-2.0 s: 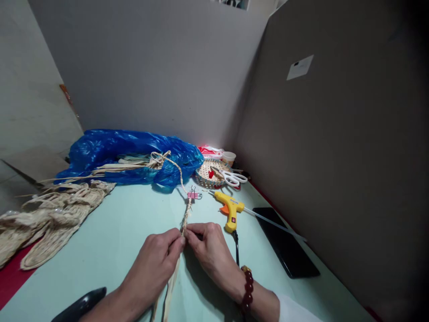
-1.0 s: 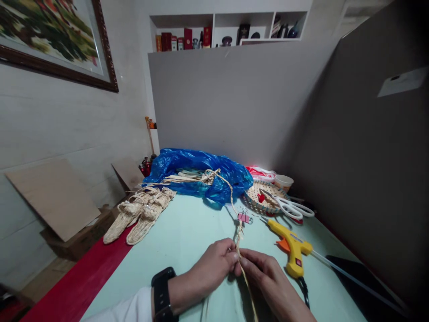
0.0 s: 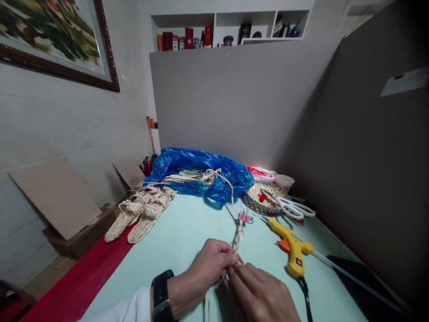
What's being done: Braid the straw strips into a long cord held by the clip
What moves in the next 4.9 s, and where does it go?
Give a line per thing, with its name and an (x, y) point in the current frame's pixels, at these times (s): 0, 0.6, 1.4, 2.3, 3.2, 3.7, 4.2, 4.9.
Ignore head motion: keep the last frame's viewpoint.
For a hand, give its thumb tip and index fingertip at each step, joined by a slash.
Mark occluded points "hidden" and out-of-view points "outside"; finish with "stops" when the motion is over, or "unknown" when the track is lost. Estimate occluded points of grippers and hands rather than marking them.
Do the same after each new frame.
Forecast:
left hand: (241, 259)/(237, 265) (248, 258)/(244, 269) (241, 261)/(237, 260) (235, 275)/(241, 289) (245, 259)/(242, 268) (247, 265)/(241, 277) (254, 269)/(246, 275) (244, 270)/(240, 269)
right hand: (239, 277)/(229, 274) (254, 242)/(241, 272) (245, 261)/(243, 281) (245, 262)/(255, 283) (248, 265)/(248, 283) (247, 295)/(237, 284) (244, 260)/(249, 270) (243, 262)/(251, 287)

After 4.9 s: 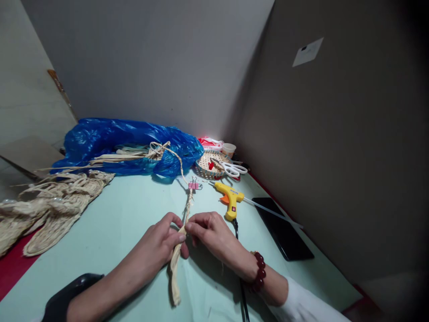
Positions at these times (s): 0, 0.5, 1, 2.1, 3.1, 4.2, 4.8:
left hand: (189, 232)/(186, 233) (182, 242)/(185, 254) (181, 218)/(182, 228) (186, 227)/(178, 240) (183, 229)/(179, 250) (190, 226)/(186, 236) (188, 235)/(182, 242)
right hand: (188, 226)/(194, 244) (189, 227)/(199, 243) (184, 226)/(182, 245) (186, 256)/(182, 256) (186, 230)/(187, 246) (185, 235)/(186, 247) (188, 249)/(186, 252)

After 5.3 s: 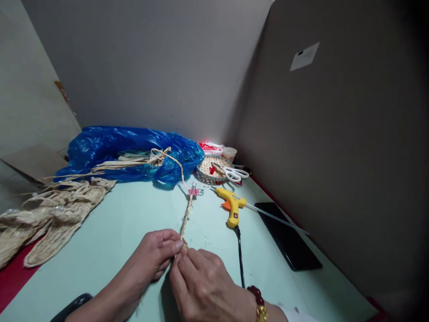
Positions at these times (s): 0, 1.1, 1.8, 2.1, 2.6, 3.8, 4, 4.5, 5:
braided straw cord: (187, 216) (184, 210) (183, 204) (184, 202) (186, 185) (189, 185) (189, 187) (188, 193) (189, 194)
left hand: (190, 240)/(181, 250) (174, 242)/(170, 253) (174, 228)/(167, 239) (169, 222)/(163, 233) (181, 198)/(179, 205) (191, 198)/(186, 206) (189, 200)/(187, 210) (191, 198)/(185, 201) (193, 199)/(195, 204)
right hand: (178, 275)/(174, 277) (190, 187)/(195, 192) (192, 185)/(193, 189) (194, 184)/(195, 190) (194, 185)/(195, 190) (191, 185)/(193, 190) (192, 183)/(195, 180) (187, 224)/(187, 206) (176, 238)/(161, 249)

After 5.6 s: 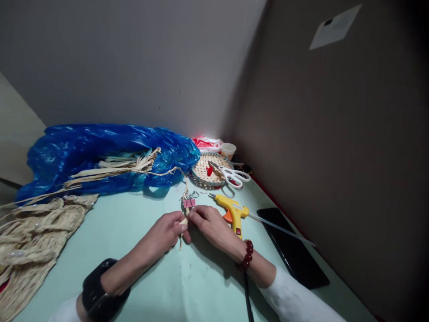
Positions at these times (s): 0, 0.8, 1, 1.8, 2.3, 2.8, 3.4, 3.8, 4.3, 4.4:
left hand: (191, 225)/(188, 232) (197, 247)/(205, 246) (193, 227)/(189, 237) (191, 223)/(189, 229) (195, 217)/(187, 225) (193, 218)/(185, 228) (195, 223)/(190, 227) (190, 223)/(183, 236) (199, 237)/(197, 247) (194, 225)/(189, 239)
right hand: (192, 214)/(192, 227) (191, 219)/(190, 223) (191, 220)/(192, 221) (195, 220)/(193, 221) (201, 218)/(199, 226) (191, 241)/(186, 239) (193, 219)/(193, 230) (193, 221)/(190, 229) stops

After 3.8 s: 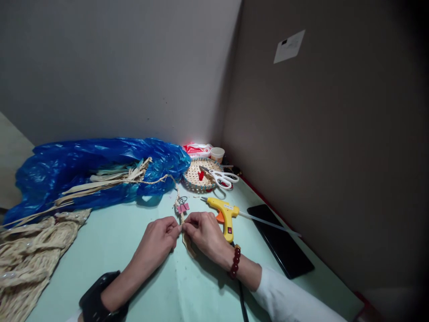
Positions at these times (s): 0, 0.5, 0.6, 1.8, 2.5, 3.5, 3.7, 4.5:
left hand: (182, 227)/(176, 240) (192, 240)/(191, 250) (187, 229)/(182, 243) (185, 225)/(185, 231) (189, 227)/(183, 235) (179, 229)/(180, 235) (180, 230)/(186, 234) (180, 231)/(192, 227)
right hand: (186, 225)/(184, 233) (184, 224)/(184, 234) (185, 225)/(183, 233) (180, 257)/(175, 252) (192, 234)/(193, 239) unknown

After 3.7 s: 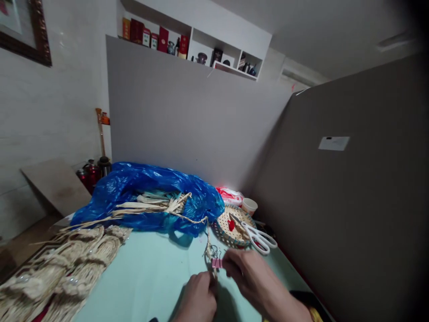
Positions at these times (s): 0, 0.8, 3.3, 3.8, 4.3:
wide single straw strip: hidden hidden (158, 185) (188, 170) (244, 266)
left hand: (211, 290)/(219, 299) (212, 291)/(222, 290) unknown
right hand: (228, 265)/(229, 277) (187, 197)/(185, 213) (159, 194)/(162, 191) (184, 170)/(187, 177) (247, 251)/(247, 260)

